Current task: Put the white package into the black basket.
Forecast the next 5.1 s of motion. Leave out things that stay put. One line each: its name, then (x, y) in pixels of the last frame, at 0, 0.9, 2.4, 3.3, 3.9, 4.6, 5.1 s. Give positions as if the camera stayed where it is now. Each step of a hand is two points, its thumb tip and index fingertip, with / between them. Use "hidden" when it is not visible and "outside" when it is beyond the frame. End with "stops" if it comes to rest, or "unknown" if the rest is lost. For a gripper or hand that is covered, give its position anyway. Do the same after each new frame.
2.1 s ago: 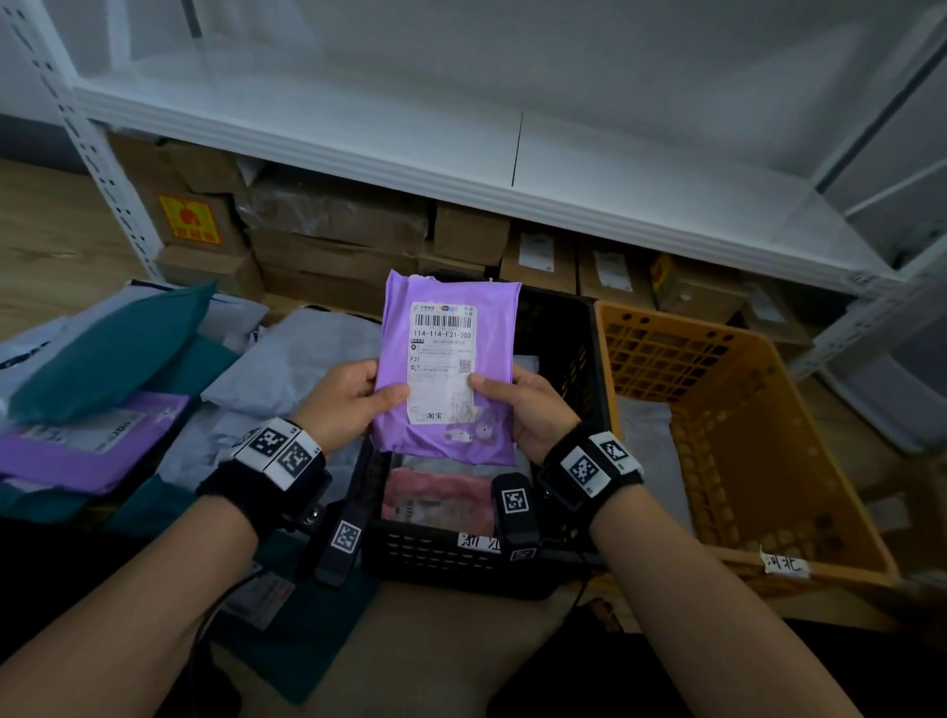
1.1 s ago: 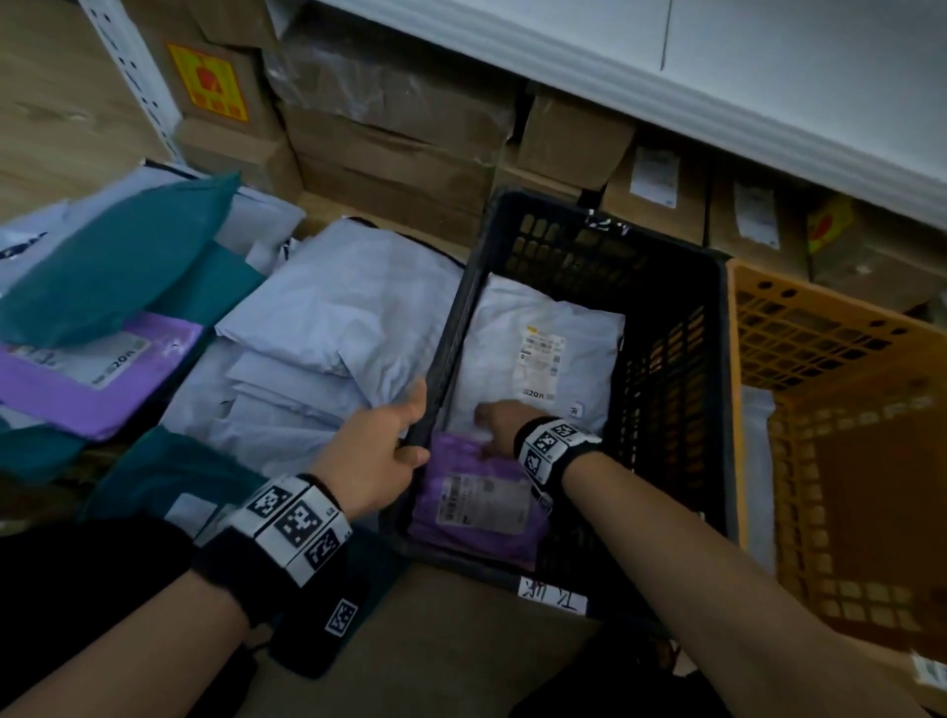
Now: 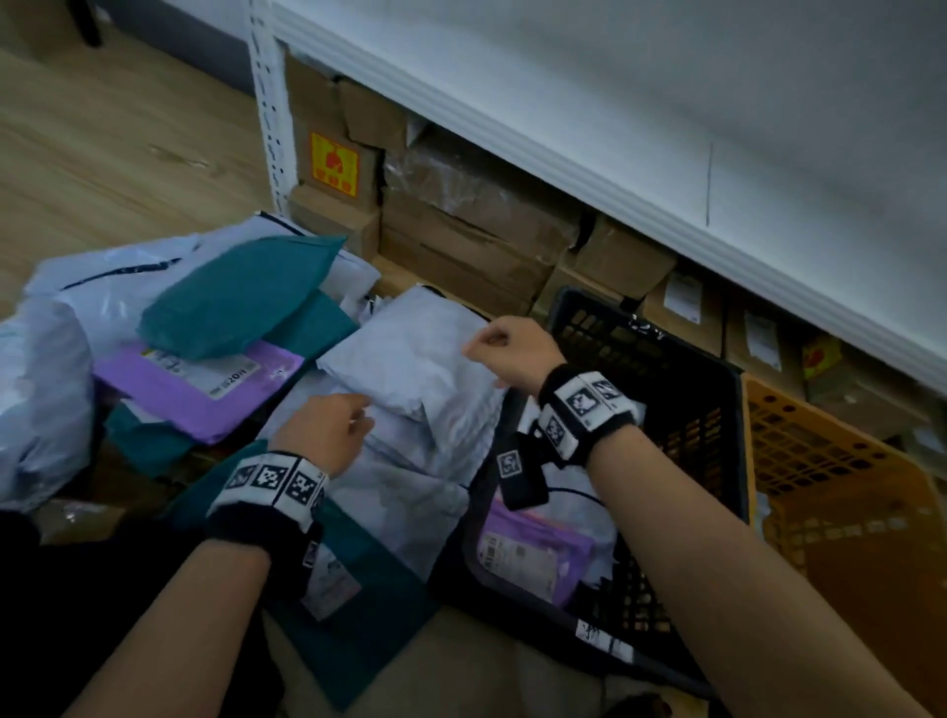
white package with red-marked label: (414, 363) (422, 228) (687, 376) (581, 445) (580, 441) (655, 440) (655, 440)
flat white package: hidden (433, 383) (433, 383) (433, 383) (433, 383) (433, 383) (453, 335)
left hand: (368, 418)/(369, 398) (364, 338)/(356, 351) (586, 373)/(578, 342) (503, 465)/(516, 422) (502, 465)/(511, 418) (364, 383)/(330, 377) (434, 284)/(429, 279)
right hand: (458, 344)/(471, 353) (477, 238)/(479, 218) (721, 431)/(705, 395) (532, 470)/(573, 402) (488, 488)/(526, 414) (513, 410)/(526, 388) (493, 428)/(529, 383)

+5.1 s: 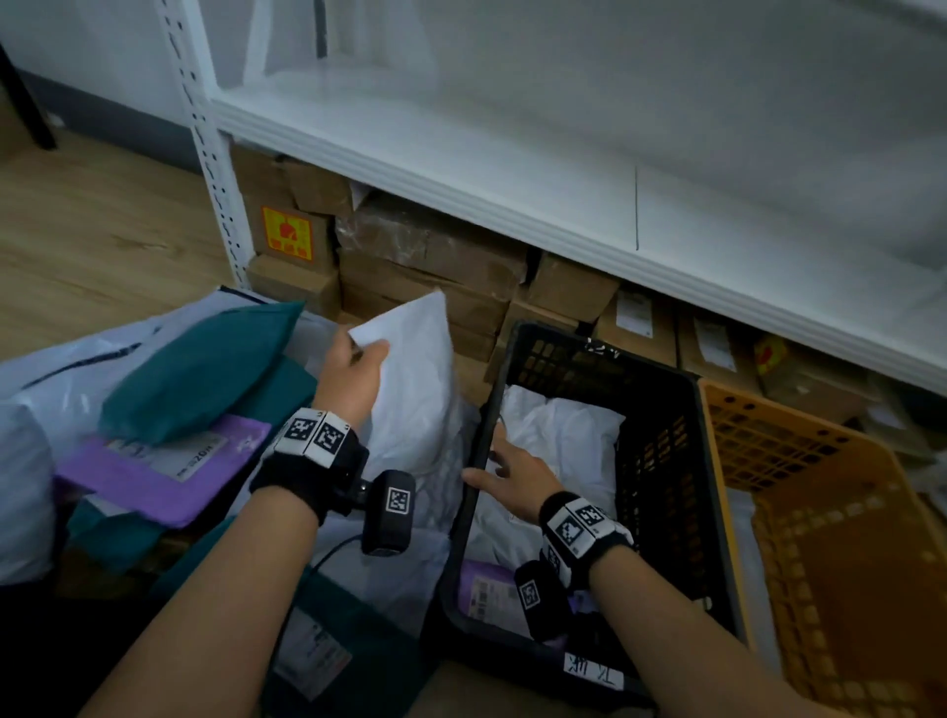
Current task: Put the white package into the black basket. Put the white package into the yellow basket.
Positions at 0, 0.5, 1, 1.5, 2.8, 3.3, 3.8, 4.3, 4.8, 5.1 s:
flat white package: (407, 385) (510, 473) (534, 510) (561, 459) (729, 554) (730, 544) (763, 544) stops
white package with yellow stickers: hidden (376, 410) (376, 410) (376, 410) (376, 410) (376, 410) (376, 410) (376, 410) (401, 422) (413, 400)
left hand: (382, 339)/(377, 335) (618, 590)/(609, 578) (441, 492)/(423, 483) (463, 448)/(457, 428) (734, 495)/(728, 448) (733, 502)/(732, 452) (736, 516)/(728, 474) (415, 459)/(421, 447) (266, 473)/(274, 465) (290, 459)/(302, 452)
right hand: (460, 469)/(492, 419) (581, 484)/(576, 474) (606, 516)/(597, 502) (632, 484)/(621, 470) (703, 562)/(726, 517) (663, 576)/(667, 501) (728, 483)/(728, 488) (531, 403)/(533, 414) (315, 465)/(371, 432) (382, 414)/(382, 423)

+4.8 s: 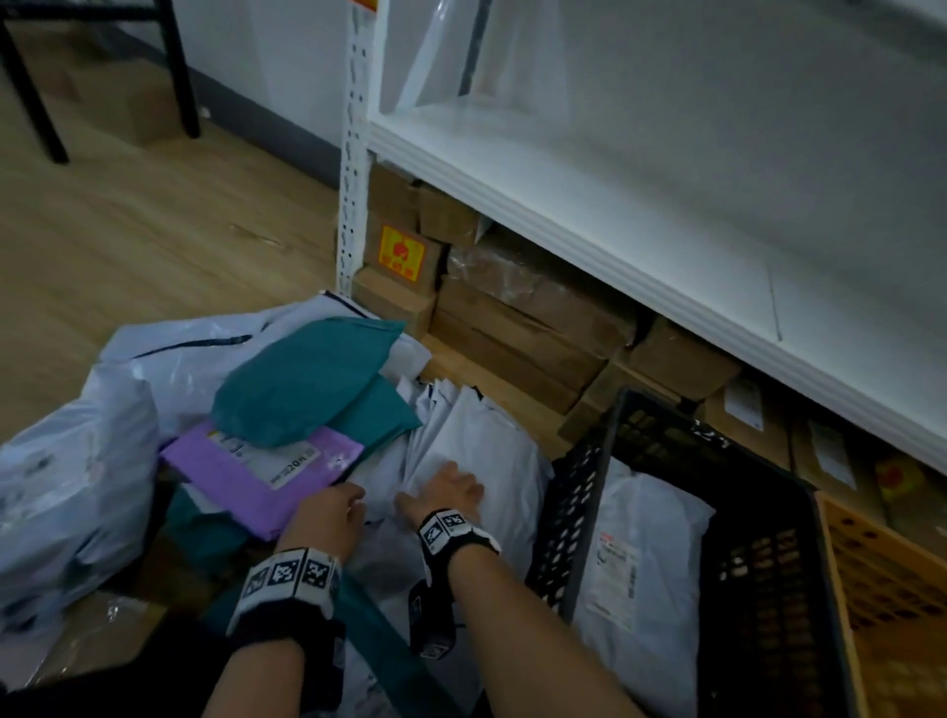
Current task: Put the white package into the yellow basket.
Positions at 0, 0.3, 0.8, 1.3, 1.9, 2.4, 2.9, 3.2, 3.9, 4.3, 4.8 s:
white package with yellow stickers: (481, 466) (501, 448) (551, 413) (611, 449) (699, 479) (849, 552) outside (931, 695) (820, 694) (827, 690) (872, 716)
left hand: (355, 500)/(360, 491) (385, 492)/(394, 485) (573, 463)/(488, 408) (533, 463)/(515, 412) (598, 481)/(598, 444) (790, 539)/(748, 540) (899, 659)/(891, 621) (868, 716)/(869, 634) (861, 717)/(864, 636) outside/(858, 638) (795, 628)/(787, 591)
right hand: (397, 497)/(453, 472) (477, 460)/(470, 468) (628, 434)/(566, 426) (792, 517)/(726, 486) (801, 549)/(772, 520) outside/(926, 568) outside outside (723, 695)/(738, 626) (734, 688)/(743, 627) (895, 632)/(897, 650)

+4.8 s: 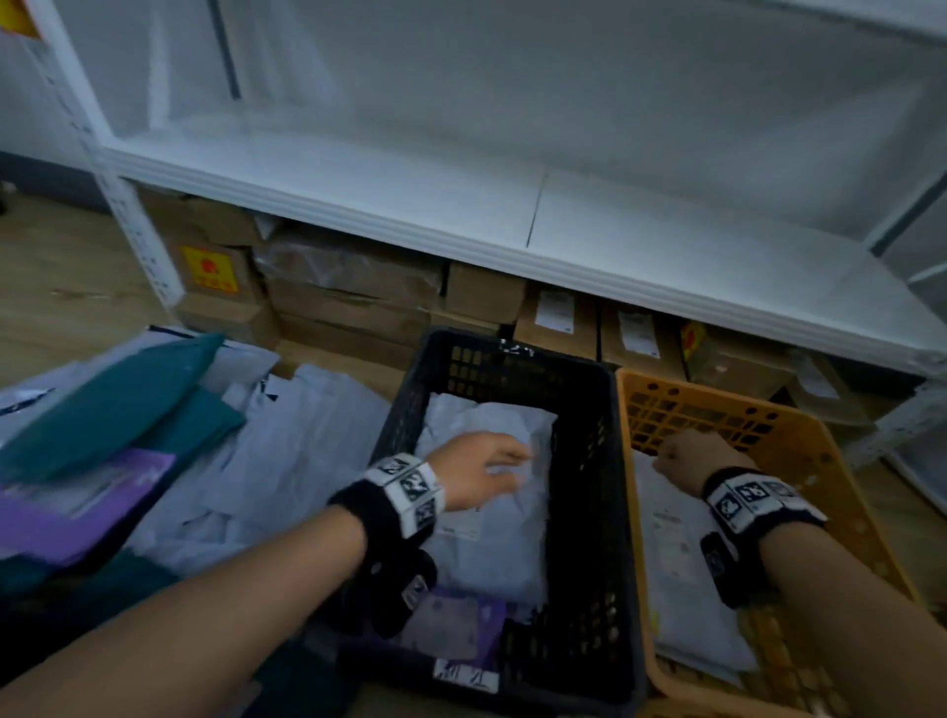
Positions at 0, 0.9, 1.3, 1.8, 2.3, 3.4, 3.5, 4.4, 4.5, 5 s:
white package with yellow-marked label: (303, 444) (303, 444) (294, 448) (316, 399) (357, 475) (484, 427) (509, 421) (706, 551) (676, 554) (671, 543)
left hand: (523, 478)/(530, 452) (241, 495)/(215, 474) (217, 425)/(213, 432) (317, 424)/(304, 442) (294, 418)/(288, 421) (377, 371)/(381, 368) (414, 376)/(414, 371) (641, 537)/(642, 467) stops
right hand: (655, 460)/(663, 475) (318, 518)/(329, 503) (324, 521)/(327, 506) (355, 398)/(314, 414) (398, 446)/(380, 437) (532, 407)/(540, 387) (549, 398)/(559, 374) (726, 512)/(744, 520) (696, 520)/(728, 508) (601, 551)/(619, 476)

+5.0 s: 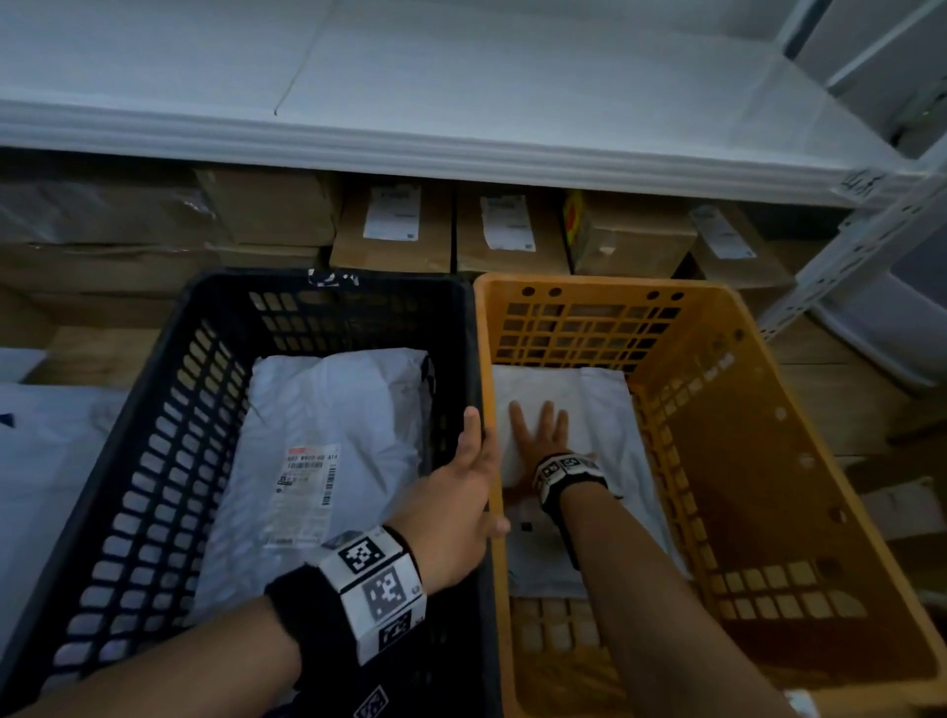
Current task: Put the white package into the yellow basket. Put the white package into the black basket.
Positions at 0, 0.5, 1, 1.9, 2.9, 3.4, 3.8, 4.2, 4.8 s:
white package with yellow-marked label: (577, 474) (581, 474) (447, 557) stops
white package with yellow-marked label: outside outside outside outside outside outside outside (184, 343) (325, 466)
left hand: (501, 512)/(500, 418) (502, 516)/(499, 417) (229, 602)/(271, 556) outside outside outside outside outside (68, 588)/(89, 488)
right hand: (499, 501)/(514, 406) (501, 503)/(517, 414) (451, 376)/(464, 413) outside outside outside outside (269, 395)/(266, 371) (363, 501)/(414, 479)

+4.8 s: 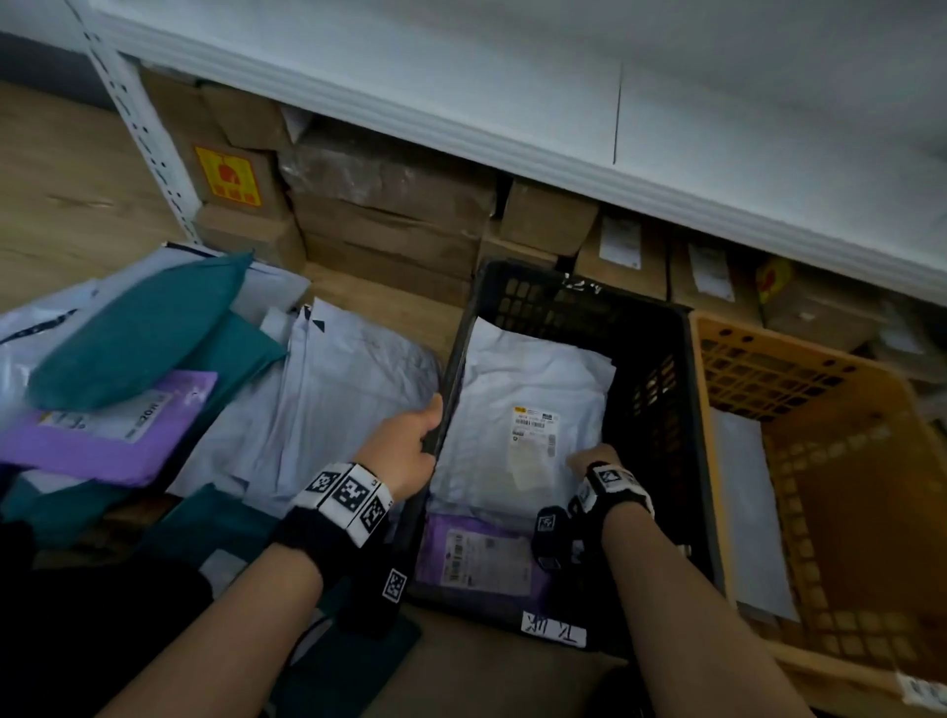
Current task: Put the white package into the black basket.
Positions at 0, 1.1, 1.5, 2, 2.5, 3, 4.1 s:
white package with black corner: (355, 400) (355, 400) (355, 400) (355, 400) (377, 384) (399, 277) (497, 447)
left hand: (426, 453)/(437, 391) (430, 461)/(441, 397) (289, 440)/(290, 431) (317, 463)/(279, 441) (365, 446)/(352, 431) (416, 405)/(415, 318) (381, 381)/(368, 306)
right hand: (567, 460)/(599, 457) (460, 480)/(477, 399) (440, 382)/(443, 350) (385, 416)/(393, 421) (386, 415)/(391, 420) (420, 301)/(418, 316) (582, 461)/(592, 387)

